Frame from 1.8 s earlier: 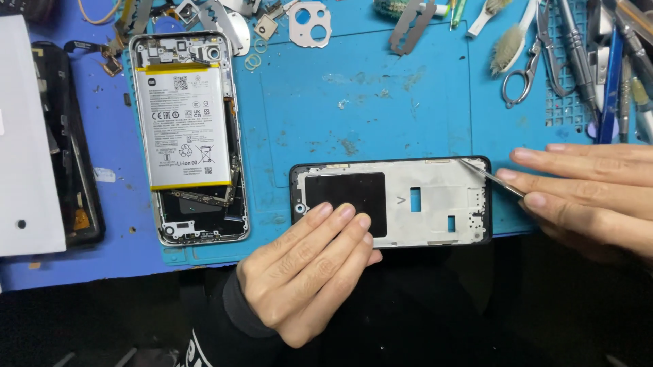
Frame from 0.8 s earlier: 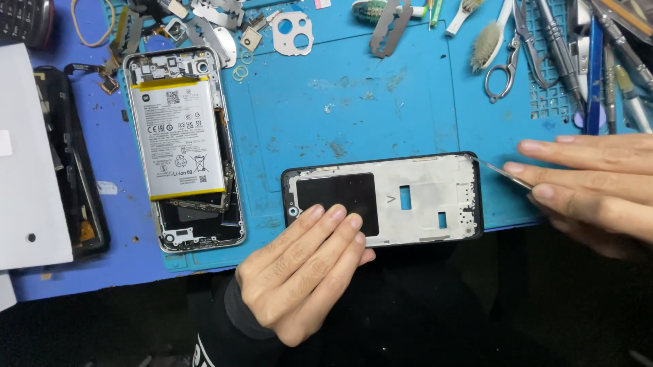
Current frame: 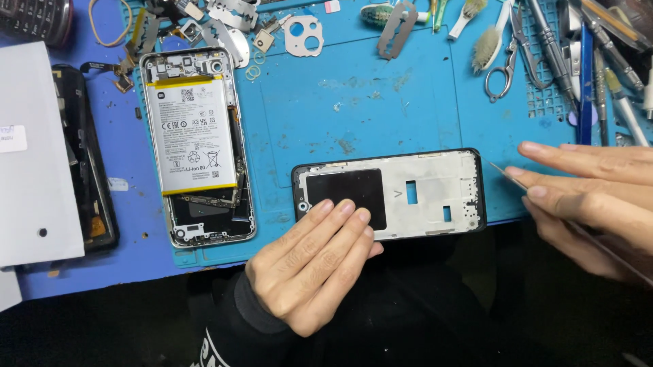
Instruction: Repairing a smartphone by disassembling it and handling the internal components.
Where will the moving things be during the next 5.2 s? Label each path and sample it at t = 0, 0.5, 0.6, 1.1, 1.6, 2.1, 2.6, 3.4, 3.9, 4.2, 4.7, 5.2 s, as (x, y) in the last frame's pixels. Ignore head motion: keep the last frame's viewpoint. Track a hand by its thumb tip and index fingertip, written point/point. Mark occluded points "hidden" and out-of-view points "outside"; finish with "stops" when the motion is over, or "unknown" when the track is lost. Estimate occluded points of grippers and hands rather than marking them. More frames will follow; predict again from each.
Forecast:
black and silver phone midframe: (389, 198) (388, 196) (385, 194) (390, 208) (370, 221) (346, 214) (342, 211) (335, 210) stops
thin metal scalpel: (566, 219) (565, 204) (566, 202) (494, 195) (421, 214) (378, 208) (371, 202) (376, 209) stops
left hand: (374, 238)/(367, 223) (372, 238)/(364, 221) (369, 237)/(361, 221) (369, 252)/(356, 238) (370, 262)/(356, 250) (339, 263)/(337, 242) (336, 262)/(332, 240) stops
right hand: (531, 197)/(530, 188) (538, 198)/(536, 181) (540, 198)/(543, 181) (512, 214)/(493, 184) (426, 208)/(412, 198) (368, 196)/(363, 189) (363, 195)/(353, 184) (384, 218)/(348, 190) (378, 209)/(354, 185) (371, 198)/(355, 183) (393, 223)/(354, 186) (375, 207)/(350, 182)

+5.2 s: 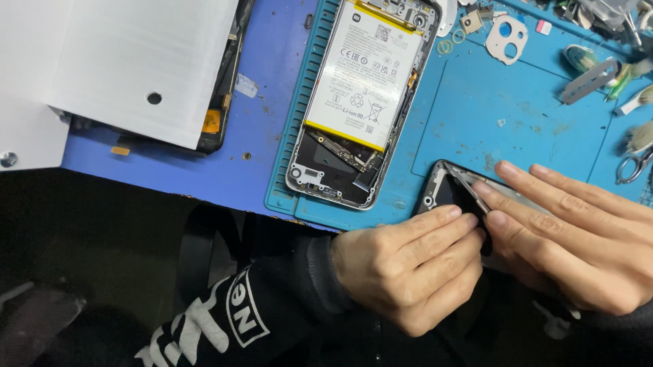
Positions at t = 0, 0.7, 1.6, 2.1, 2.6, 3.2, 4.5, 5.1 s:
black and silver phone midframe: (490, 224) (499, 226) (525, 256) (536, 294) (528, 277) (520, 282) (514, 282) (512, 283)
thin metal scalpel: (507, 232) (574, 211) outside outside (652, 271) (606, 291) (602, 286) (602, 264)
left hand: (461, 277)/(467, 249) (470, 274)/(470, 250) (565, 324)/(578, 312) (514, 293)/(531, 282) (520, 287)/(532, 271) (508, 295)/(516, 281) (505, 291)/(507, 281) (504, 292)/(504, 282)
right hand: (500, 232)/(493, 199) (564, 217)/(583, 201) (637, 238)/outside (646, 244)/outside (628, 260)/outside (566, 272)/(598, 258) (586, 303)/(585, 266) (600, 297)/(576, 263)

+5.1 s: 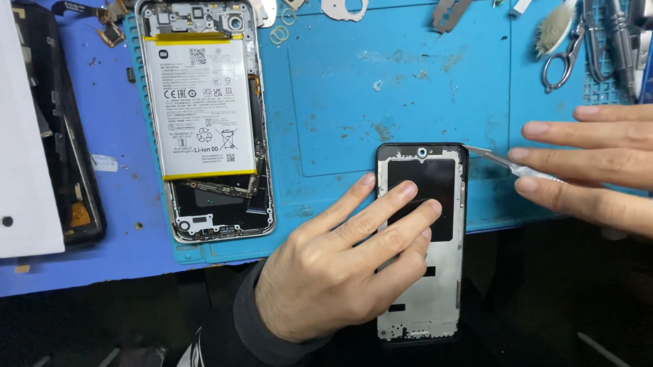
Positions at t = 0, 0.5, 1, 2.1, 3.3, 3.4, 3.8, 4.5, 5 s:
thin metal scalpel: (551, 177) (529, 194) (529, 197) (506, 203) (510, 205) (510, 205) (506, 209) (495, 207) (507, 207)
right hand: (562, 213)/(519, 187) (534, 224)/(498, 181) (533, 228)/(496, 181) (517, 222)/(474, 187) (524, 238)/(484, 193) (523, 236)/(483, 192) (522, 233)/(480, 191) (517, 231)/(477, 190) (518, 233)/(474, 191)

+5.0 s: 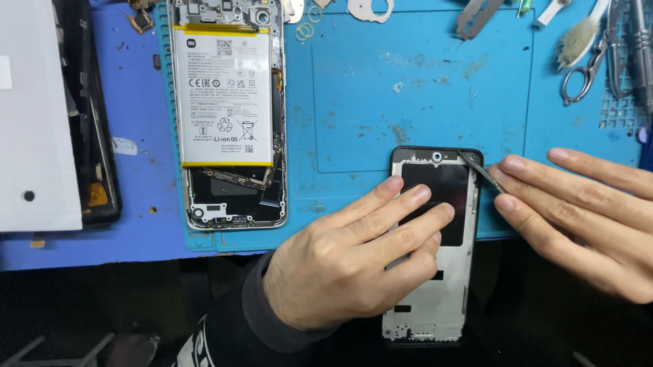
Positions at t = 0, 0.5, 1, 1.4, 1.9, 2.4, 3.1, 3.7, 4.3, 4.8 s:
black and silver phone midframe: (431, 244) (423, 247) (418, 249) (416, 248) (415, 249) (417, 248) (416, 249) stops
thin metal scalpel: (525, 212) (473, 208) (480, 210) (472, 211) (475, 212) (490, 224) (477, 215) (474, 217) (477, 214) (469, 214)
left hand: (425, 249)/(420, 247) (414, 251)/(409, 250) (409, 260)/(400, 257) (407, 260)/(399, 255) (408, 261)/(400, 255) (412, 258)/(402, 255) (410, 260)/(402, 257) (410, 260)/(401, 255) (406, 261)/(397, 257) (404, 261)/(398, 255)
right hand: (535, 238)/(493, 195) (496, 224)/(450, 184) (493, 233)/(447, 188) (488, 234)/(436, 190) (486, 229)/(447, 187) (494, 249)/(454, 201) (486, 232)/(449, 190) (486, 231)/(448, 190) (485, 232)/(444, 187) (486, 240)/(433, 195)

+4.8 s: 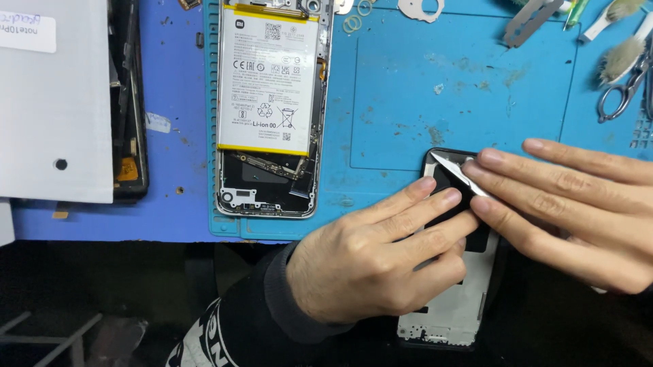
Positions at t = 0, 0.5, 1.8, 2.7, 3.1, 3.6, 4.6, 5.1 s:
black and silver phone midframe: (452, 247) (451, 246) (451, 249) (450, 247) (452, 246) (453, 247) (446, 221) (420, 209)
thin metal scalpel: (509, 215) (516, 215) (506, 220) (507, 227) (510, 232) (519, 233) (546, 244) (569, 237)
left hand: (443, 256)/(437, 250) (441, 261)/(430, 256) (444, 261)/(434, 256) (441, 260)/(431, 256) (443, 261)/(433, 256) (445, 259)/(430, 255) (449, 288)/(491, 280) (427, 285)/(462, 277)
right hand: (524, 242)/(474, 193) (529, 254)/(476, 194) (518, 243)/(475, 192) (506, 245)/(472, 191) (502, 249)/(469, 190) (502, 225)/(483, 183) (523, 209)/(527, 187) (531, 207)/(548, 190)

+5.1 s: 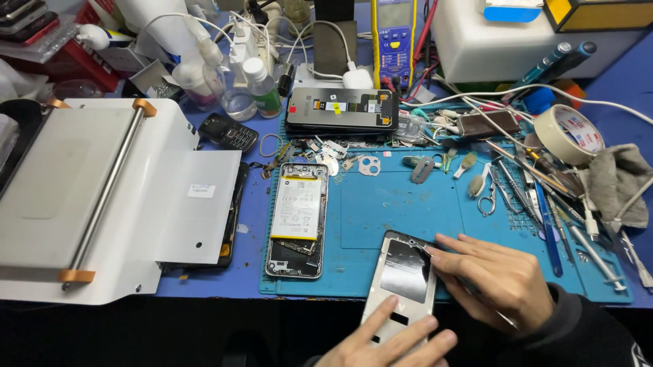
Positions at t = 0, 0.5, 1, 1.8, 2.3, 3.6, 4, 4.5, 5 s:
black and silver phone midframe: (400, 296) (390, 290) (412, 270) (406, 266) (406, 267) stops
thin metal scalpel: (469, 285) (485, 295) (501, 332) (524, 311) (516, 307) (529, 313) (523, 309) (556, 324) (545, 342)
left hand: (422, 363)/(442, 346) (382, 351)/(391, 324) (394, 304)/(412, 276) (411, 286)/(422, 275) (412, 287)/(421, 277) (410, 290)/(419, 279) stops
right hand: (447, 273)/(438, 256) (465, 283)/(460, 264) (480, 313)/(484, 299) (509, 300)/(498, 272) (507, 305)/(495, 277) (514, 308)/(507, 285) (505, 302)/(495, 279) (534, 312)/(526, 285) (520, 329)/(510, 304)

